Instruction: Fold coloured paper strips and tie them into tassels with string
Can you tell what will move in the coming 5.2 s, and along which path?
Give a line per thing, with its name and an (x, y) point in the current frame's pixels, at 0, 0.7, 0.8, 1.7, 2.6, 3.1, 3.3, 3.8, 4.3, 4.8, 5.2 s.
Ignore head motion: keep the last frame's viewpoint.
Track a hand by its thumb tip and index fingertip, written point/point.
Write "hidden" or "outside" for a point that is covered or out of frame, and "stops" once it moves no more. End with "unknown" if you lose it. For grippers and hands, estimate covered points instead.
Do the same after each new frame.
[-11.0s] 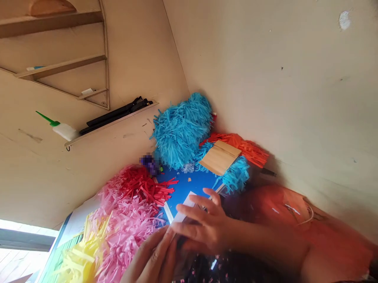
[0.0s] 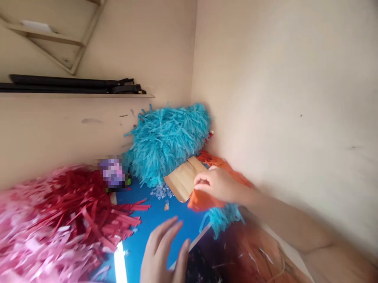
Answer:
orange fringed paper sheet: (202, 201) (174, 246) (171, 255) (175, 269) (158, 264) outside outside (131, 255) (140, 253) (159, 247) (161, 252)
right hand: (197, 185)/(196, 185) (183, 240)/(191, 240) (179, 261)/(190, 254) (179, 280)/(190, 276) (222, 170)/(224, 168) outside outside (175, 237)/(164, 245) outside (186, 214)/(183, 206) (172, 178)/(172, 172)

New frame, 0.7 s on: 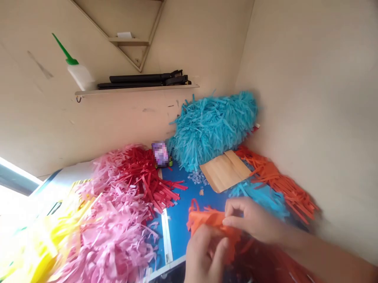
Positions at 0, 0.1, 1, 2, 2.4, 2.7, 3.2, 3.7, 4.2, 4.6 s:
orange fringed paper sheet: (214, 225) (211, 231) (213, 243) (196, 233) (203, 260) (194, 280) (179, 217) (182, 219) (195, 220) (195, 226)
left hand: (226, 239)/(225, 247) (222, 238)/(218, 245) (215, 249)/(211, 254) (177, 244)/(175, 247) outside/(199, 258) outside (147, 248)/(148, 234) (176, 224)/(184, 216) (178, 238)/(191, 225) (200, 239)/(208, 230)
right hand: (223, 223)/(231, 226) (218, 238)/(229, 237) (218, 254)/(226, 256) (270, 167)/(273, 166) outside outside (216, 217)/(205, 220) (196, 254)/(190, 250) (220, 202)/(218, 194) (210, 165)/(210, 160)

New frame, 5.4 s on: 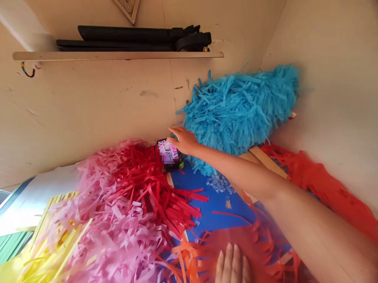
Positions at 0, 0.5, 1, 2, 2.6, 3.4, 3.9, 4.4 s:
orange fringed paper sheet: (232, 248) (239, 256) (232, 251) (229, 248) (238, 243) (235, 243) (228, 245) (227, 245)
left hand: (241, 265)/(247, 259) (242, 275)/(242, 255) (212, 260)/(214, 256) (210, 249)/(209, 253) (221, 261)/(229, 254) (231, 268)/(233, 258) (219, 256)/(222, 260) (213, 250)/(212, 257)
right hand: (169, 141)/(168, 134) outside/(239, 255) (245, 243)/(254, 255) (237, 228)/(248, 240) (245, 227)/(246, 214) (247, 246)/(250, 253) (242, 249)/(239, 245) (236, 233)/(246, 238)

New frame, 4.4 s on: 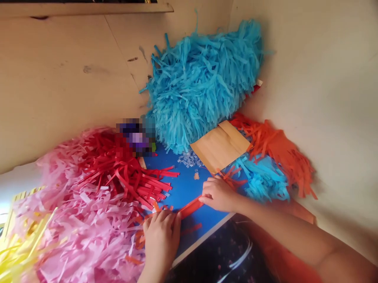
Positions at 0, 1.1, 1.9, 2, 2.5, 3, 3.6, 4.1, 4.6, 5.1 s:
left hand: (178, 214)/(178, 220) (180, 224)/(189, 216) (177, 216)/(184, 212) (178, 215)/(184, 210) (179, 211)/(183, 213) (172, 215)/(176, 216) (172, 211)/(172, 215) (180, 215)/(185, 209) (182, 211)/(185, 211) (179, 210)/(183, 210)
right hand: (199, 199)/(208, 201) (208, 208)/(202, 199) (196, 205)/(198, 205) (195, 204)/(196, 203) (189, 212)/(192, 207) (202, 196)/(204, 197) (202, 192)/(208, 193) (193, 223)/(190, 200) (192, 200)/(196, 202) (189, 202)/(192, 202)

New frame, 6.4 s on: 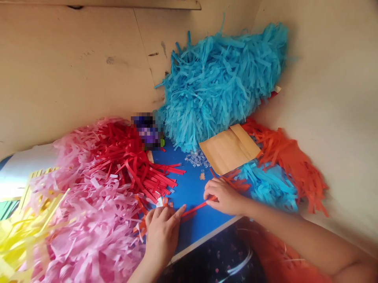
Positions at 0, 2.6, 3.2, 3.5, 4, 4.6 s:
orange fringed paper sheet: (194, 209) outside outside outside outside outside
left hand: (177, 215)/(186, 208) outside outside outside outside outside
right hand: (208, 200)/(208, 202) (168, 213)/(163, 216) outside outside outside outside

